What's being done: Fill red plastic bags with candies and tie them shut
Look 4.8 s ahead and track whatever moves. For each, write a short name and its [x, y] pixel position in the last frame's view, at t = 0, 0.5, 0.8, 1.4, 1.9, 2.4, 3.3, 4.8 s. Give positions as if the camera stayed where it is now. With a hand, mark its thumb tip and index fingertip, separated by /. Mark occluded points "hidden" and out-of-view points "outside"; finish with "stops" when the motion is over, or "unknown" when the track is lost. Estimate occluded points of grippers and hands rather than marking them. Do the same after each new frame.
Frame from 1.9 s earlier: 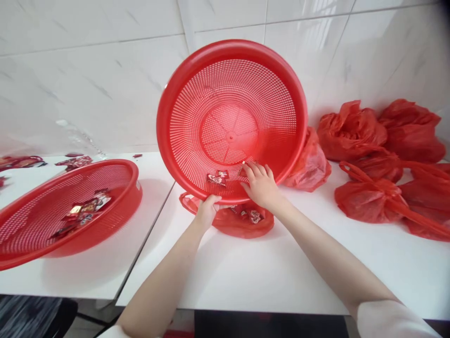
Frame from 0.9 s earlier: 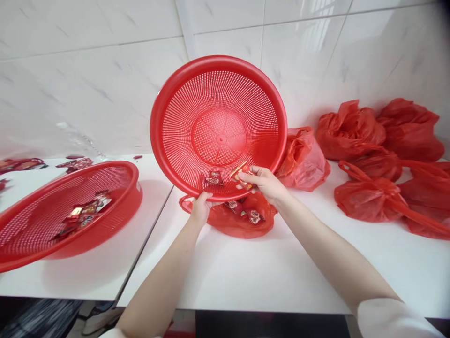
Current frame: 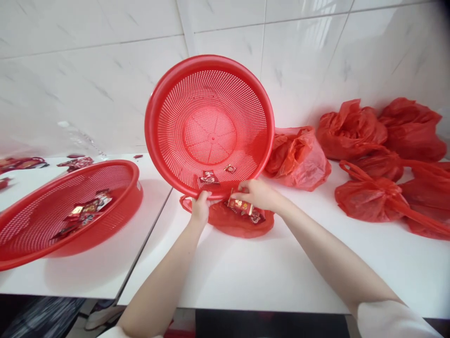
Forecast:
red plastic colander basket: [210, 128] [238, 123] [207, 129] [224, 126] [220, 137] [208, 130] [233, 124] [272, 52]
red plastic colander basket: [67, 212] [67, 212] [67, 212] [67, 212] [67, 212] [67, 212] [67, 212] [56, 215]
dark red and white candy packet: [207, 177] [207, 177] [207, 177] [207, 177] [234, 180] [240, 175] hidden hidden
left hand: [211, 191]/[204, 185] [221, 198]/[217, 194] [212, 192]/[208, 185] [220, 196]/[219, 185] [217, 193]/[218, 187] [211, 191]/[208, 185] [222, 196]/[222, 184] [143, 195]/[114, 193]
right hand: [233, 196]/[242, 198] [246, 183]/[241, 178] [239, 182]/[237, 182] [227, 199]/[227, 176] [237, 182]/[227, 181] [240, 172]/[240, 170] [237, 188]/[238, 173] [288, 143]/[295, 135]

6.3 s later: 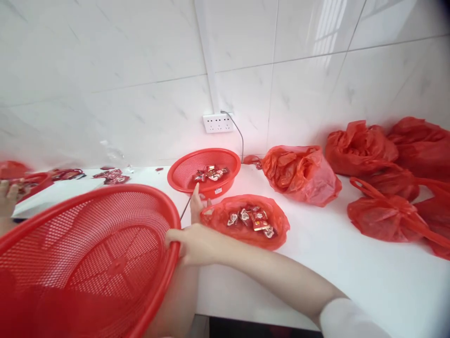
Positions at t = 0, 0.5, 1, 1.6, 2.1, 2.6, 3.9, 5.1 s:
red plastic colander basket: [88, 263] [98, 229] [142, 186] stops
red plastic bag: [247, 222] [247, 222] [247, 222] [246, 217] [258, 190] [286, 193] [278, 187] [264, 189]
right hand: [171, 268]/[167, 250] [141, 242]/[155, 225] [220, 222]/[208, 215] [292, 234]/[288, 236] [311, 177]/[303, 170] [300, 162]/[289, 147] [285, 175]/[270, 156] [277, 176]/[286, 188]

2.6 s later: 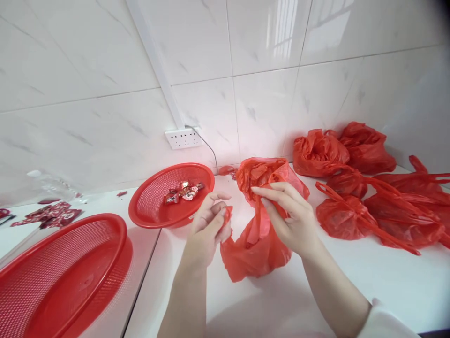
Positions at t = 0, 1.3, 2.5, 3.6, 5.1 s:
red plastic bag: [255, 249] [246, 239] [235, 232] [244, 235] [242, 219]
right hand: [266, 203]/[253, 191] [254, 216]/[236, 200] [247, 215]/[258, 224] [253, 189]/[261, 203] [286, 177]/[287, 176]

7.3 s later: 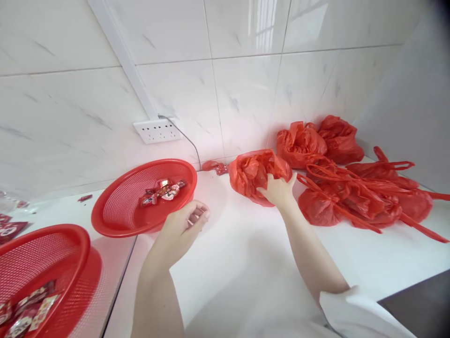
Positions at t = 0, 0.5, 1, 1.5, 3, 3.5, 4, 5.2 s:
red plastic bag: hidden [266, 168] [225, 200] [157, 213] [213, 224] [224, 228] [217, 234] [223, 225]
red bag stuffed with plastic bags: [260, 176] [255, 174] [276, 178] [265, 181] [259, 166] stops
left hand: [209, 213]/[208, 216] [214, 215]/[214, 219] [231, 218]/[212, 182] [160, 191]/[166, 206] unknown
right hand: [260, 186]/[270, 177] [272, 165]/[271, 165] [258, 192]/[252, 185] [258, 196]/[256, 193] [244, 193]/[255, 203] [241, 228]/[237, 231] [240, 213]/[231, 217] [249, 227]/[235, 205]

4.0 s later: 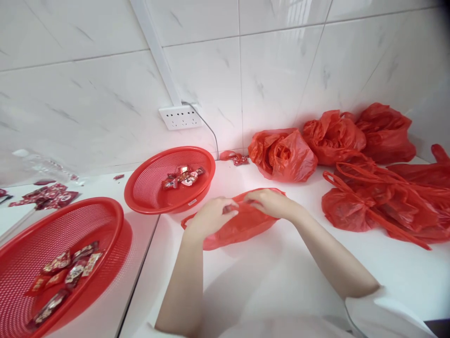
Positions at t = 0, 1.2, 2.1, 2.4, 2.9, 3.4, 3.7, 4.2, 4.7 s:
red plastic colander basket: [170, 179] [170, 179] [173, 179] [184, 170] [204, 157] [183, 163] [177, 164] [182, 161] [186, 160]
red plastic bag: [239, 222] [241, 214] [239, 219] [252, 222] stops
dark red patterned snack packet: hidden hidden hidden [207, 168] [236, 195] [249, 190] [254, 183] [253, 177] [255, 180]
left hand: [234, 212]/[236, 210] [230, 224]/[230, 217] [193, 205]/[191, 201] [205, 209]/[205, 208] [224, 213]/[223, 201] [213, 210]/[213, 202] stops
right hand: [256, 204]/[247, 207] [263, 219]/[251, 196] [261, 219]/[247, 199] [245, 195]/[240, 184] [237, 207]/[236, 186] [252, 187]/[263, 191] [258, 171]/[263, 181] [256, 173]/[256, 176] [262, 169]/[262, 180]

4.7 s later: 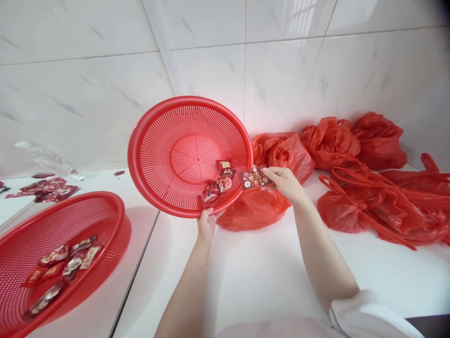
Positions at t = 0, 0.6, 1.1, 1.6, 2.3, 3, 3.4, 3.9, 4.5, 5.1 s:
red plastic colander basket: [191, 157] [200, 156] [232, 159] [223, 157] [184, 156] [228, 157] [206, 156] [203, 156] stops
dark red patterned snack packet: [255, 178] [256, 206] stops
small dark candy packet: hidden hidden hidden [234, 194] [250, 198] [250, 204] [249, 208] stops
pink and white candy packet: [224, 185] [224, 185] [224, 185] [224, 185] [224, 185] [239, 200] [249, 184] [253, 183] [266, 181] [267, 213]
left hand: [213, 207]/[213, 200] [220, 209]/[218, 200] [229, 214]/[228, 203] [226, 212]/[225, 199] [208, 206]/[205, 198] [227, 214]/[228, 204] [218, 209]/[217, 198] stops
right hand: [261, 169]/[261, 180] [246, 184]/[241, 184] [244, 192]/[240, 181] [233, 198]/[229, 191] [250, 189]/[251, 195] [240, 205]/[234, 200] [251, 187]/[259, 193] [253, 178]/[258, 188] [264, 176]/[278, 186] [260, 179]/[257, 181]

